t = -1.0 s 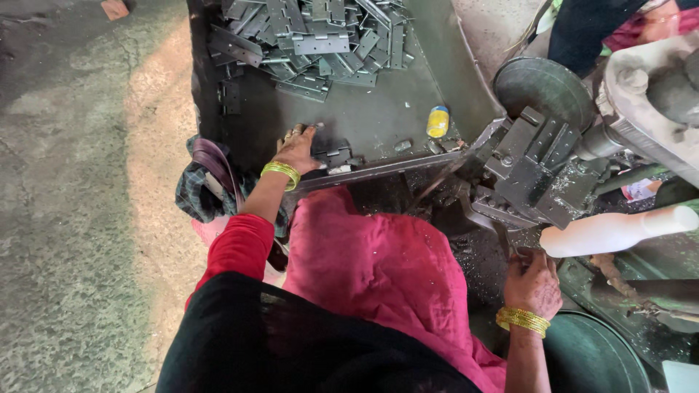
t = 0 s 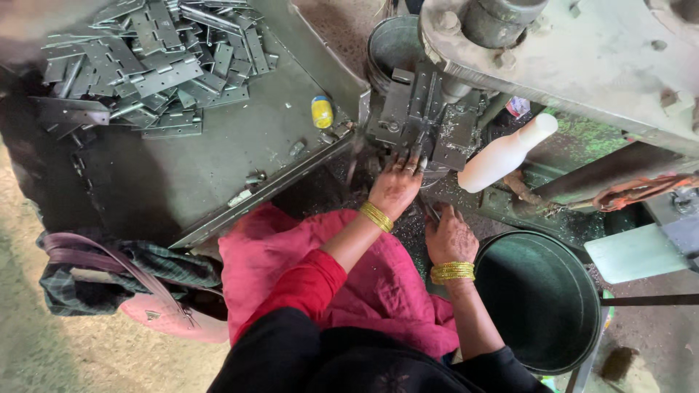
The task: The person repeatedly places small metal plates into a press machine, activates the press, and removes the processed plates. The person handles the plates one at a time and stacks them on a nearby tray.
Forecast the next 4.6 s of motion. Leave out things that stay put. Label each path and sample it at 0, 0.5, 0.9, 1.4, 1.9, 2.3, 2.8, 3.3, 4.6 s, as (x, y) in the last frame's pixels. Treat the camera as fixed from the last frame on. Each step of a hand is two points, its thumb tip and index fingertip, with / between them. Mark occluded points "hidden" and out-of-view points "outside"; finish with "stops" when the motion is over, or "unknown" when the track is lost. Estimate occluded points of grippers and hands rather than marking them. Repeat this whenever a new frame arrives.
small steel hinge plate: (414, 138) (413, 127) (422, 118) (428, 122) (418, 96) (421, 91) (418, 106) (416, 122) (423, 108)
metal press lever with tube handle: (429, 211) (427, 210) (421, 231) (426, 233) (420, 221) (427, 214) (432, 198) (428, 196) (420, 224)
left hand: (415, 173)/(422, 155) (410, 155)/(412, 145) (411, 146)/(408, 147) (411, 145)/(415, 124) (404, 118)/(396, 100) (415, 120)/(412, 106) (444, 136)/(446, 121) (415, 156)/(412, 136) (416, 142)/(408, 134)
right hand: (429, 217)/(440, 207) (430, 227)/(440, 213) (426, 246)/(435, 243) (428, 254)/(434, 250) (425, 248)/(433, 245) (431, 231)/(443, 221) (436, 202)/(446, 193) (428, 207)/(439, 200) (422, 244)/(434, 235)

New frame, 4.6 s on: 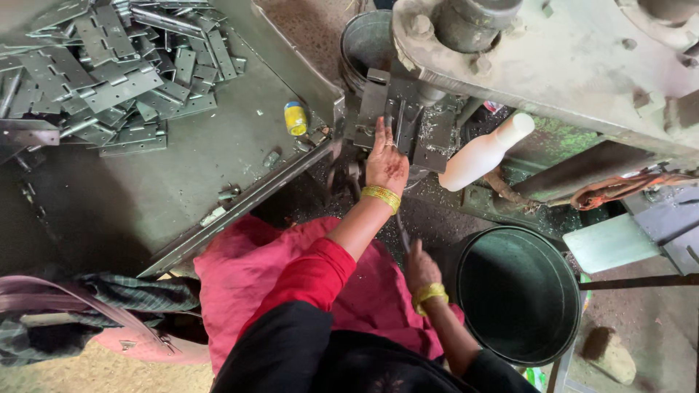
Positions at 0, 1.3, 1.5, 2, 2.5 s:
metal press lever with tube handle: (404, 237) (427, 237) (447, 220) stops
left hand: (397, 157)/(389, 148) (382, 183)/(388, 150) (279, 290)/(298, 256) (346, 384)/(381, 335) (440, 359)/(448, 338)
right hand: (407, 256)/(418, 245) (428, 262)/(441, 245) (437, 297)/(433, 276) (441, 328)/(443, 307) (459, 364)/(462, 342)

